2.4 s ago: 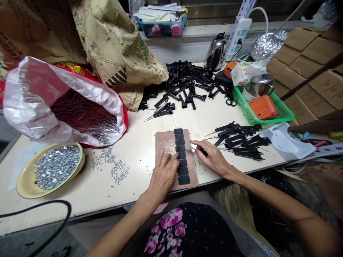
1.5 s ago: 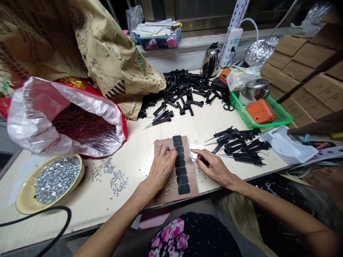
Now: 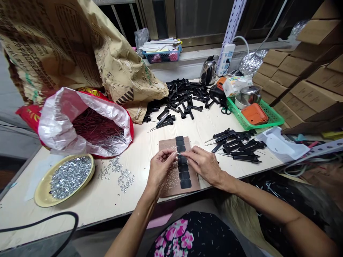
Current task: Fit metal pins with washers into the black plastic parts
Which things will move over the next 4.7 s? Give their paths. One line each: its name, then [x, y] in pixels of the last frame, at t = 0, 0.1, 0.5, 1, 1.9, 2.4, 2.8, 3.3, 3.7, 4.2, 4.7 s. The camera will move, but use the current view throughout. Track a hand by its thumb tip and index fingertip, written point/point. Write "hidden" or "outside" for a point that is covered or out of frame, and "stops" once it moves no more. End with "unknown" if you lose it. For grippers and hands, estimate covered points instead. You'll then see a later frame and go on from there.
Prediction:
black plastic part with metal pin: [194, 157] [194, 157] [197, 158] [196, 158] [201, 146] [198, 147] [199, 136] [198, 154] [200, 160] [216, 144] hidden
left hand: [178, 154]/[175, 152] [178, 154]/[176, 150] [179, 153]/[177, 151] [178, 154]/[177, 151] [174, 157]/[174, 150] [174, 161]/[172, 151] unknown
right hand: [189, 158]/[181, 154] [189, 157]/[181, 153] [187, 156]/[185, 156] [184, 157]/[182, 154] [189, 143]/[187, 142] [191, 152]/[191, 155] [190, 148]/[191, 152] [189, 157]/[191, 159] [189, 165]/[191, 167] [208, 143]/[210, 144] [154, 132]/[154, 131]

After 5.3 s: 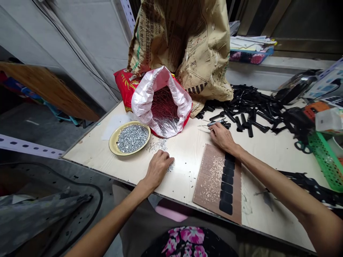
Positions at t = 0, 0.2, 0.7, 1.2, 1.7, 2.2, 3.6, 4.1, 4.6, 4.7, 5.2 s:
black plastic part with metal pin: [217, 128] [220, 135] [208, 164] [215, 166] [218, 168] [218, 168] hidden [248, 181] [297, 192] [292, 187] hidden
left hand: [172, 161]/[174, 161] [173, 160]/[173, 162] [184, 156]/[183, 155] [193, 158]/[191, 156] [199, 159]/[197, 159] [201, 159]/[199, 159] [219, 174]/[219, 159] [219, 175]/[219, 160] [215, 175]/[217, 161] [213, 175]/[216, 160] [194, 167]/[198, 156]
right hand: [212, 131]/[209, 129] [212, 135]/[210, 135] [198, 163]/[193, 160] [206, 163]/[202, 161] [207, 164]/[206, 164] [209, 166]/[205, 162] unknown

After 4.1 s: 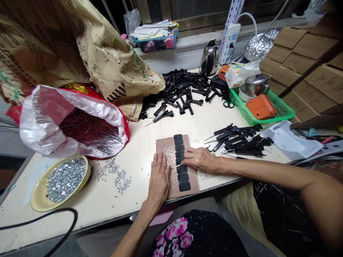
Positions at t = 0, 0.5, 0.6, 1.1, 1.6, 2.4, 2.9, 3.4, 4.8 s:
black plastic part with metal pin: [196, 157] [224, 147] [220, 145] hidden hidden hidden hidden hidden hidden
black plastic part with metal pin: [163, 116] [163, 116] [163, 116] [159, 120] [159, 125] [162, 146] [146, 159] [152, 159] [169, 160]
left hand: [169, 167]/[167, 154] [167, 170]/[164, 156] [166, 170]/[163, 156] [143, 175]/[142, 163] [106, 145]/[111, 144] [114, 170]/[116, 173] [110, 169]/[115, 168] [117, 170]/[119, 168] [144, 163]/[145, 160]
right hand: [185, 161]/[188, 163] [209, 152]/[209, 151] [212, 144]/[212, 143] [150, 127]/[151, 127] [148, 131]/[145, 131] [148, 154]/[144, 152] [129, 167]/[120, 166] [134, 167]/[127, 166] [154, 164]/[151, 160]

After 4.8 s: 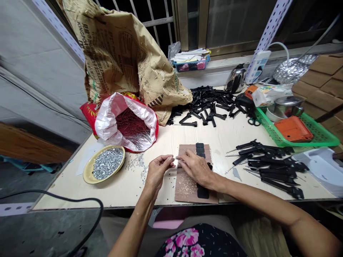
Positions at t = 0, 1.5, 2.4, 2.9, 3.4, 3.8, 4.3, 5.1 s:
black plastic part with metal pin: [193, 162] hidden [220, 156] [250, 144] hidden hidden hidden hidden
black plastic part with metal pin: [189, 124] [189, 124] [189, 124] [189, 124] [188, 126] [194, 127] [181, 163] [188, 165]
left hand: [173, 159]/[173, 157] [191, 170]/[190, 160] [190, 170]/[190, 161] [188, 170]/[189, 161] [159, 173]/[162, 166] [152, 172]/[154, 172] [156, 169]/[156, 169] [164, 166]/[164, 162]

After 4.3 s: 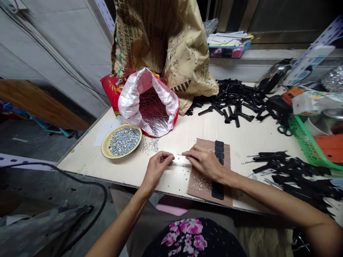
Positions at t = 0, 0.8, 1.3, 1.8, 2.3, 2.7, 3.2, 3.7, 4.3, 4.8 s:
black plastic part with metal pin: [199, 157] [209, 162] [213, 162] [216, 164] [223, 164] [239, 149] [241, 162] [245, 150] [245, 180] [325, 182]
left hand: [173, 157]/[173, 157] [185, 156]/[184, 153] [191, 156]/[188, 154] [197, 156]/[193, 155] [203, 157]/[200, 156] [209, 163]/[208, 152] [210, 168]/[211, 155] [210, 168]/[211, 156] [210, 169]/[211, 156] [239, 185]/[242, 173]
right hand: [189, 157]/[183, 153] [195, 160]/[191, 157] [201, 159]/[197, 158] [204, 159]/[202, 159] [210, 160]/[208, 159] [228, 144]/[228, 145] [230, 161]/[229, 163] [232, 158]/[229, 162] [229, 183]/[228, 184] [312, 176]/[313, 168]

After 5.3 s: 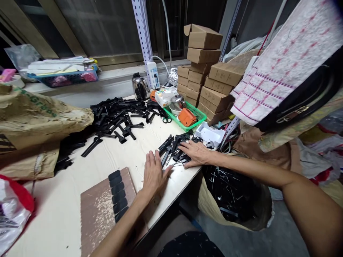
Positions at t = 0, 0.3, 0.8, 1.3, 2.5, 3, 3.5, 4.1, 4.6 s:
bunch of black plastic parts with pins: [166, 146] [166, 146] [158, 145] [156, 146] [150, 147] [147, 151] [145, 155] [196, 167] hidden
large bunch of black plastic parts with pins: [183, 148] [184, 145] [183, 145] [187, 149] [231, 179] hidden hidden hidden hidden
small bunch of black plastic parts with pins: hidden hidden hidden hidden [190, 139] [181, 137] [175, 132] [239, 148] [246, 176]
left hand: [171, 165]/[157, 150] [167, 156]/[159, 143] [161, 152]/[157, 150] [158, 155]/[156, 150] [156, 152]/[154, 153] unknown
right hand: [185, 167]/[179, 148] [185, 162]/[179, 150] [183, 162]/[177, 153] [178, 162]/[174, 155] [224, 166]/[219, 153] [186, 145]/[183, 146] [169, 133]/[171, 130] [235, 151]/[234, 155] [244, 169]/[246, 160]

